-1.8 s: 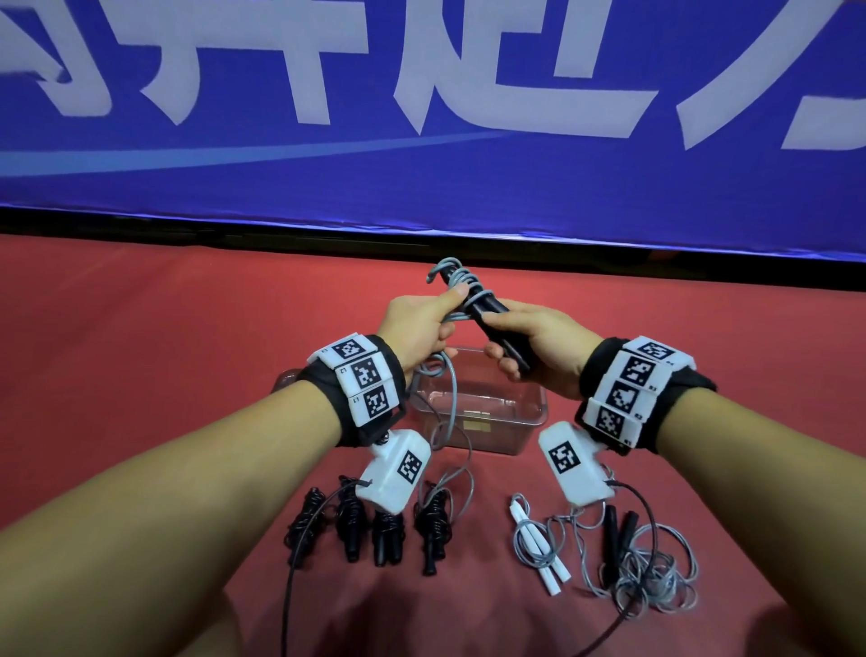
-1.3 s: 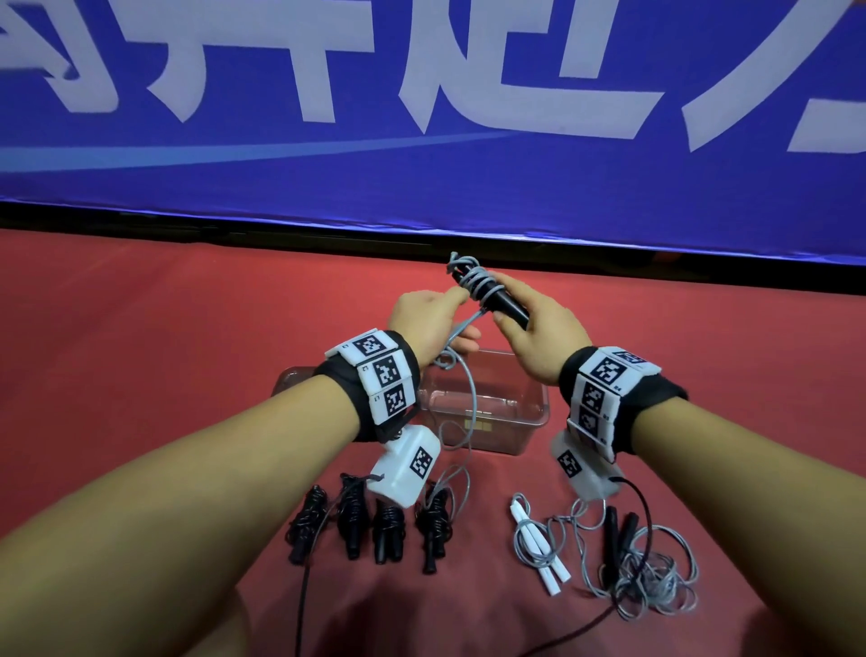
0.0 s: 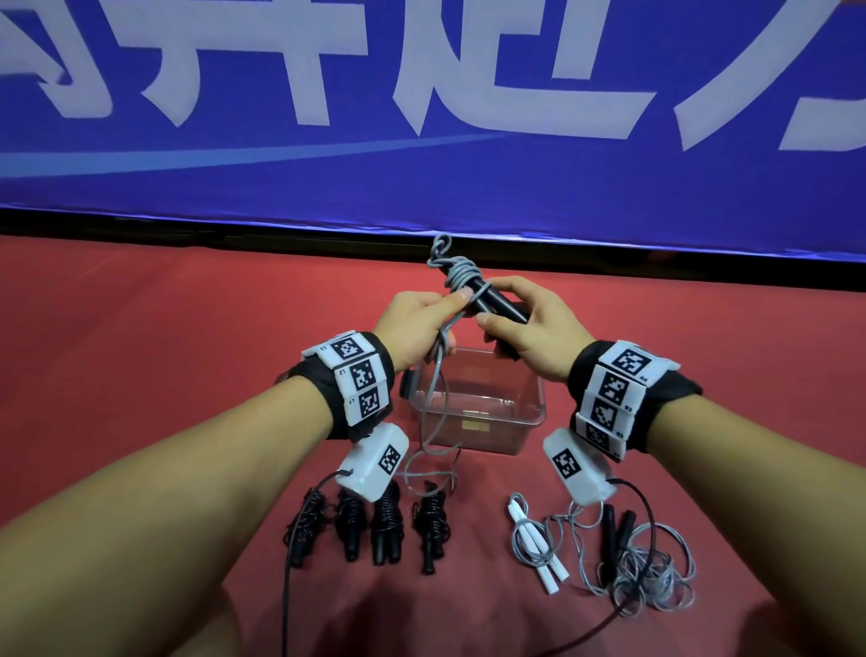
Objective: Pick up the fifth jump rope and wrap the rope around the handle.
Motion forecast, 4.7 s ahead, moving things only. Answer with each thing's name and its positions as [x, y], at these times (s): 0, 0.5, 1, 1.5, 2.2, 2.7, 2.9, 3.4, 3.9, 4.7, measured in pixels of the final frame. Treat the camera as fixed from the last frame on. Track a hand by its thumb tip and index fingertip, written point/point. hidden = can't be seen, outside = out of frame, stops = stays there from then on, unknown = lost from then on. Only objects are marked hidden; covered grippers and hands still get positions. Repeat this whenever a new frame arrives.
gray jump rope with black handles: [478, 291] [488, 295] [454, 297] [465, 296] [488, 292] [463, 299] [472, 309] [484, 287] [474, 298] [486, 285]
left hand: [467, 286]/[472, 313] [471, 323]/[464, 296] [453, 275]/[454, 304] [454, 273]/[460, 298] [440, 348]/[473, 331] [456, 269]/[435, 306] [461, 276]/[460, 304] [465, 281]/[457, 314] [472, 277]/[446, 317] [483, 322]/[483, 319]
right hand: [480, 318]/[479, 291] [493, 321]/[495, 281] [476, 303]/[461, 282] [478, 297]/[455, 300] [489, 322]/[496, 263] [466, 326]/[469, 269] [473, 344]/[465, 305] [500, 280]/[480, 307] [461, 327]/[480, 288] [490, 302]/[480, 270]

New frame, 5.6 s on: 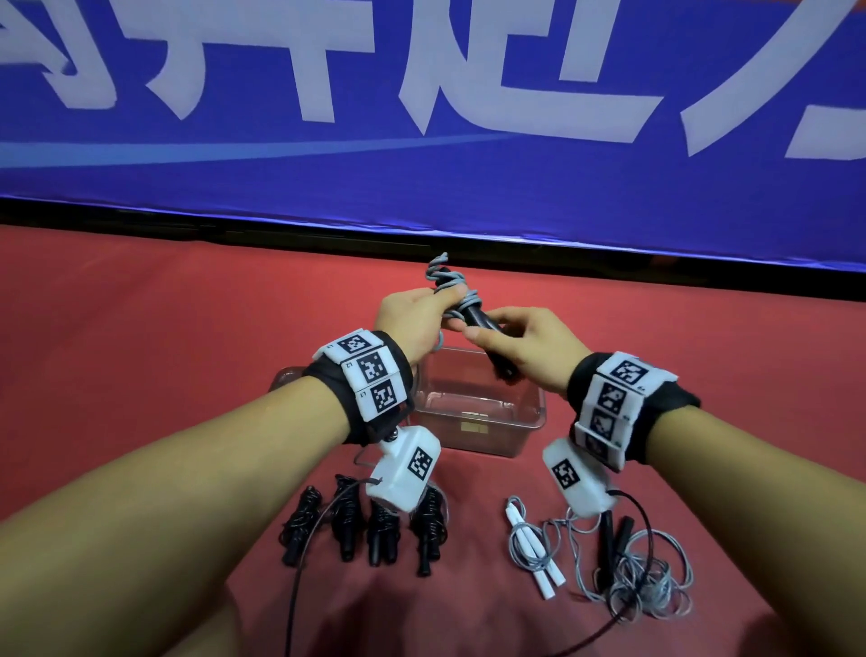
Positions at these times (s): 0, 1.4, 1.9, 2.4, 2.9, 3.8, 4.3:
gray jump rope with black handles: [470, 310] [483, 297] [483, 288] [492, 289] [489, 292] [468, 306] [482, 291]
left hand: [460, 284]/[457, 310] [459, 280]/[465, 298] [463, 304]/[468, 304] [486, 324]/[478, 307] [479, 317]/[480, 306] [455, 281]/[451, 284] [467, 288]/[454, 293]
right hand: [467, 325]/[465, 323] [482, 327]/[495, 289] [486, 306]/[477, 323] [491, 303]/[495, 321] [484, 322]/[509, 310] [471, 340]/[471, 307] [503, 279]/[482, 288]

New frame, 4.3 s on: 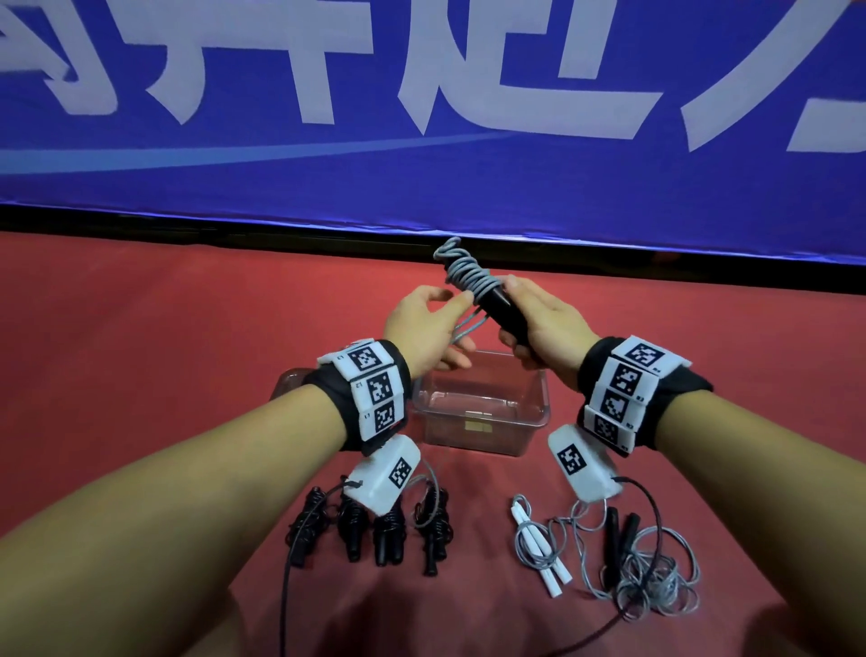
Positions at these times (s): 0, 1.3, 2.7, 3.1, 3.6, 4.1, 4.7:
gray jump rope with black handles: [484, 290] [496, 278] [480, 292] [465, 297] [475, 292] stops
left hand: [469, 287]/[456, 293] [474, 290]/[471, 296] [464, 283]/[458, 289] [472, 276]/[453, 281] [474, 279]/[469, 269] [471, 290]/[463, 298] [468, 273]/[472, 302]
right hand: [505, 278]/[485, 287] [514, 272]/[495, 296] [499, 288]/[479, 281] [468, 327]/[476, 281] [499, 292]/[468, 318] [497, 291]/[483, 288] [498, 281]/[475, 306]

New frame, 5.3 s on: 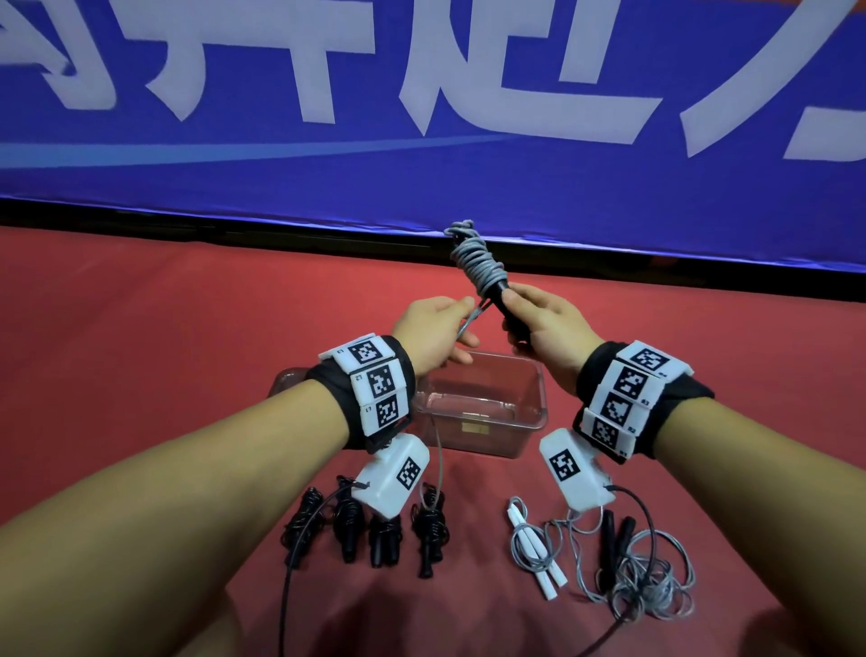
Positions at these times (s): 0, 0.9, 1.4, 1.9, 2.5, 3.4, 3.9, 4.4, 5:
gray jump rope with black handles: [487, 278] [482, 284] [493, 284] [469, 294] [486, 290] [483, 292] [493, 284] [484, 295] [483, 286]
left hand: [471, 291]/[478, 315] [471, 280]/[474, 299] [483, 288]/[471, 282] [462, 279]/[455, 296] [467, 290]/[463, 295] [463, 287]/[459, 298] [469, 307]/[466, 347] [473, 290]/[460, 279] [470, 294]/[450, 272]
right hand: [501, 291]/[489, 288] [486, 311]/[480, 282] [506, 318]/[498, 270] [474, 305]/[471, 305] [489, 316]/[509, 294] [506, 286]/[486, 316] [500, 298]/[491, 299] [472, 330]/[510, 304] [492, 322]/[488, 272]

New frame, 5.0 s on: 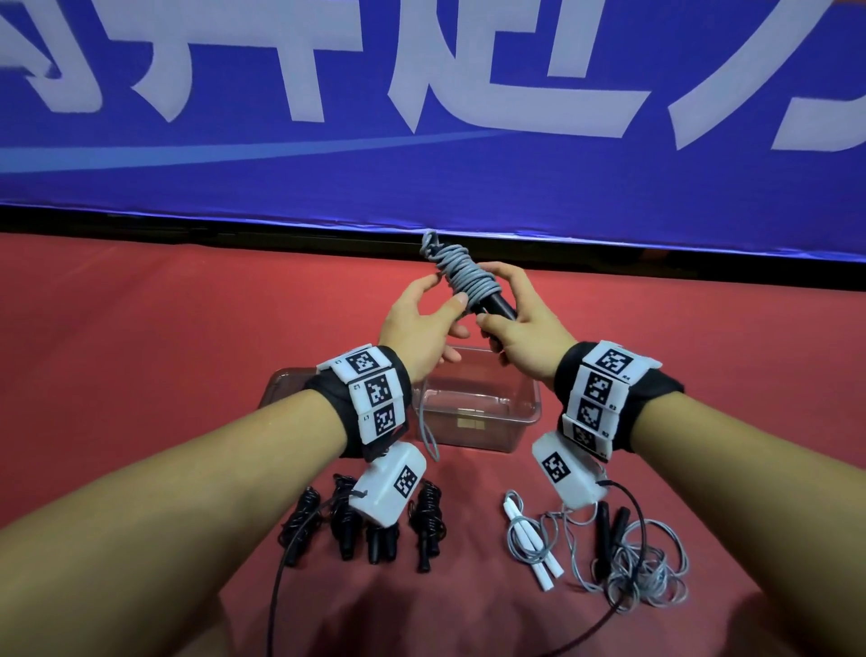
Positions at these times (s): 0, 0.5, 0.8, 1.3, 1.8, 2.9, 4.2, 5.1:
gray jump rope with black handles: [472, 282] [458, 278] [465, 278] [471, 286] [479, 289] [476, 279] [491, 295] [472, 294]
left hand: [459, 290]/[439, 268] [458, 278]/[435, 270] [462, 281]/[450, 273] [473, 278]/[449, 283] [468, 289]/[456, 280] [473, 305]/[471, 310] [493, 301]/[477, 300] [475, 308]/[484, 306]
right hand: [482, 317]/[477, 268] [471, 293]/[467, 261] [473, 296]/[477, 293] [477, 323]/[488, 273] [483, 292]/[487, 280] [486, 288]/[491, 262] [490, 309]/[500, 288] [480, 293]/[466, 304]

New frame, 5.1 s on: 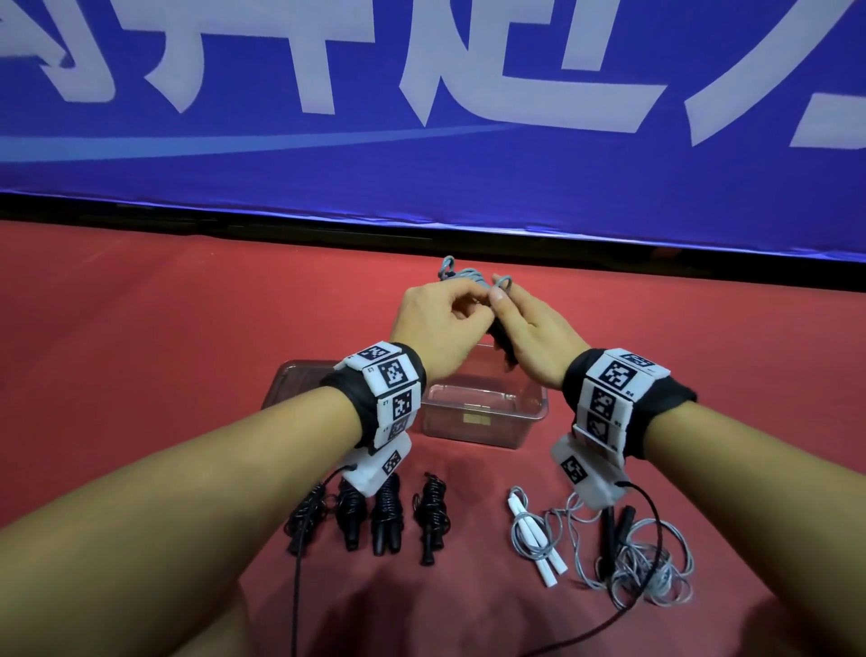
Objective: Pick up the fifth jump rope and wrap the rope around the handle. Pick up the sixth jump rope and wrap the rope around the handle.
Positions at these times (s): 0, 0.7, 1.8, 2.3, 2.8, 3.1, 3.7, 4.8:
gray jump rope with black handles: [483, 289] [483, 297] [500, 311] [503, 318] [490, 317] [486, 319] [482, 389] [478, 515]
left hand: [486, 303]/[495, 301] [479, 299]/[480, 289] [499, 312]/[486, 314] [479, 308]/[485, 298] [453, 293]/[448, 289] [458, 295]/[455, 295] [457, 377]/[459, 345] [473, 480]/[471, 480]
right hand: [491, 288]/[476, 299] [484, 301]/[475, 266] [485, 323]/[492, 302] [484, 331]/[495, 303] [485, 339]/[492, 301] [483, 333]/[494, 302] [478, 401]/[487, 375] [515, 515]/[518, 508]

